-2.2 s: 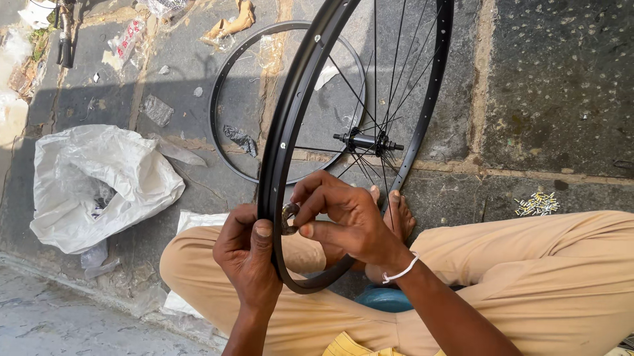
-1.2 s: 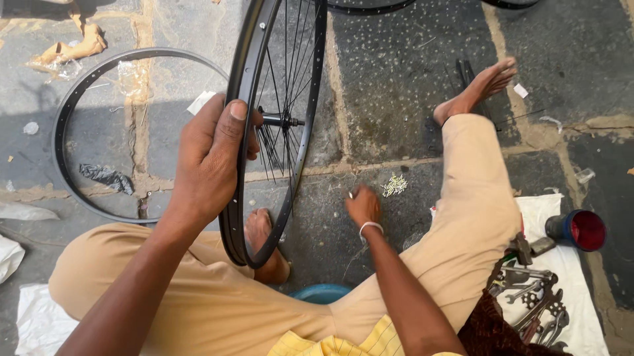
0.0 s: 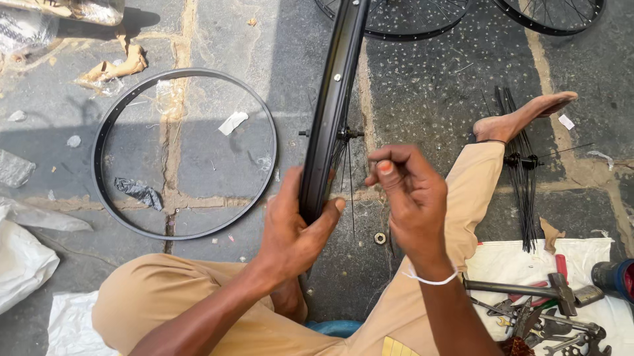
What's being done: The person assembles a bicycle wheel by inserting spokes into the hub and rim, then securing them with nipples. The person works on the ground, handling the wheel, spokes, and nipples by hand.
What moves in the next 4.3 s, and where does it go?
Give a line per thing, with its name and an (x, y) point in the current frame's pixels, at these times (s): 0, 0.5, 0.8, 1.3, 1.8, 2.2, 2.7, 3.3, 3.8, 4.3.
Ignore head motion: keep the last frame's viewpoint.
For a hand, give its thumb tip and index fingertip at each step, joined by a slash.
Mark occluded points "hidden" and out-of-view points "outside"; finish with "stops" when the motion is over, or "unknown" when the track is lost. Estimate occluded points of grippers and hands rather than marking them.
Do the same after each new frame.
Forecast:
black bicycle wheel with hub and spokes: (332, 124) (337, 133) (333, 132) (321, 139) (317, 134) (319, 131) (315, 134) stops
small silver spoke nipple: (371, 163) (343, 164) (321, 165) (289, 158) (280, 169) (246, 164) (257, 168) (255, 175) (244, 179) (244, 175)
left hand: (344, 201)/(327, 171) (359, 199)/(335, 162) (351, 200)/(327, 158) (323, 196)/(290, 144) (315, 212)/(280, 156) (311, 151)/(290, 140) (288, 169)/(280, 165) (287, 167)/(280, 159) (297, 156)/(286, 157) (286, 154)/(276, 156)
right hand: (380, 167)/(373, 159) (331, 161)/(315, 134) (347, 154)/(359, 129) (310, 180)/(317, 173) (343, 86)/(344, 77) (243, 25)/(287, 65) (268, 31)/(300, 65) (269, 36)/(300, 72) (256, 31)/(284, 68) (258, 33)/(290, 71)

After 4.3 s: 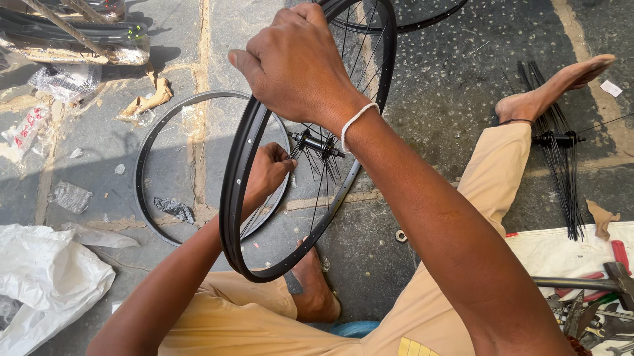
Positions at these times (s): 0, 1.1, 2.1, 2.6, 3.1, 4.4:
black bicycle wheel with hub and spokes: (309, 140) (306, 147) (305, 146) (304, 147) (302, 147) (330, 141)
small silver spoke nipple: (239, 181) (252, 207) hidden hidden hidden hidden
left hand: (294, 163)/(286, 166) (306, 105)/(290, 98) (268, 161)/(288, 167) (272, 174)/(289, 177) (260, 165)/(279, 167) (207, 181)/(222, 196)
right hand: (235, 55)/(271, 84) (234, 71)/(263, 86) (328, 202)/(318, 200) (330, 167)/(335, 176) (330, 177)/(321, 173) (270, 188)/(278, 196)

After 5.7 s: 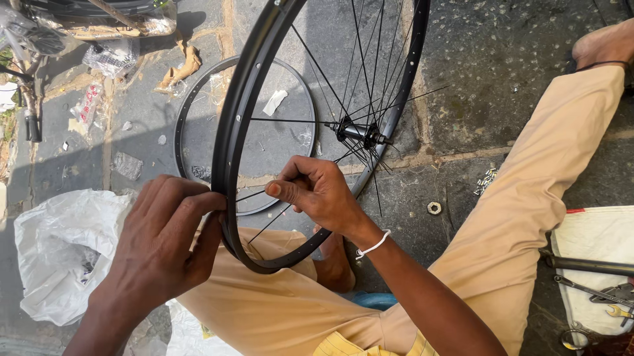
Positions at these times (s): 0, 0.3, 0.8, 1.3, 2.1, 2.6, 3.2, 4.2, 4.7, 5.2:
black bicycle wheel with hub and spokes: (332, 124) (344, 128) (346, 130) (345, 135) (340, 133) (328, 135) (308, 152) (278, 132) (284, 131) (265, 133)
small silver spoke nipple: hidden (239, 210) (241, 214) (241, 212) (242, 214) hidden hidden (274, 200) (277, 225) (264, 103)
left hand: (214, 220)/(215, 204) (234, 219)/(232, 203) (235, 221)/(232, 205) (235, 224)/(235, 207) (236, 223)/(232, 209) (236, 232)/(233, 218) (240, 231)/(232, 219) (307, 190)/(279, 161) (310, 207)/(285, 192) (303, 207)/(290, 192)
right hand: (269, 194)/(280, 196) (284, 194)/(294, 197) (287, 195)/(296, 198) (286, 197)/(294, 200) (285, 196)/(295, 201) (286, 197)/(297, 202) (289, 197)/(297, 202) (436, 94)/(443, 93) (496, 210)/(497, 205) (475, 196)/(484, 194)

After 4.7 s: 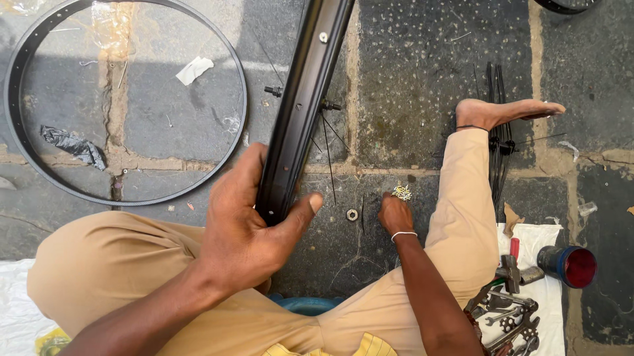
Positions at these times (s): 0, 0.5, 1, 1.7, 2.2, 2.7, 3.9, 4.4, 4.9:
black bicycle wheel with hub and spokes: (302, 104) (299, 102) (295, 121) (326, 127) (333, 140) (336, 133) (294, 114) (329, 115) (322, 111)
small silver spoke nipple: (271, 213) (313, 67) (322, 69) (330, 125) (308, 101) (277, 95) (220, 145) (282, 99) hidden
left hand: (315, 198)/(288, 175) (333, 200)/(311, 179) (333, 201)/(318, 183) (280, 216)/(295, 206) (256, 194)/(259, 170) (232, 184)/(249, 189) (175, 212)/(201, 225) (234, 189)/(245, 180) (177, 167)/(196, 184)
right hand: (387, 208)/(387, 203) (378, 195)/(384, 194) (327, 206)/(313, 173) (299, 167)/(290, 177) (291, 175)/(289, 192) (289, 167)/(288, 184) (334, 125)/(335, 122) (272, 161)/(277, 181) (260, 160)/(266, 175)

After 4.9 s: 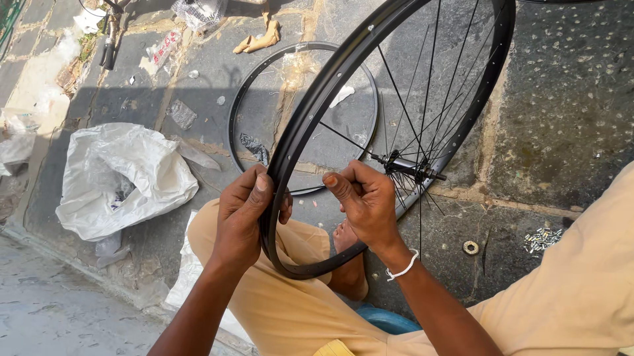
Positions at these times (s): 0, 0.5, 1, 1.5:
left hand: (260, 177)/(276, 192) (259, 184)/(271, 195) (272, 217)/(275, 202) (277, 221)/(281, 204)

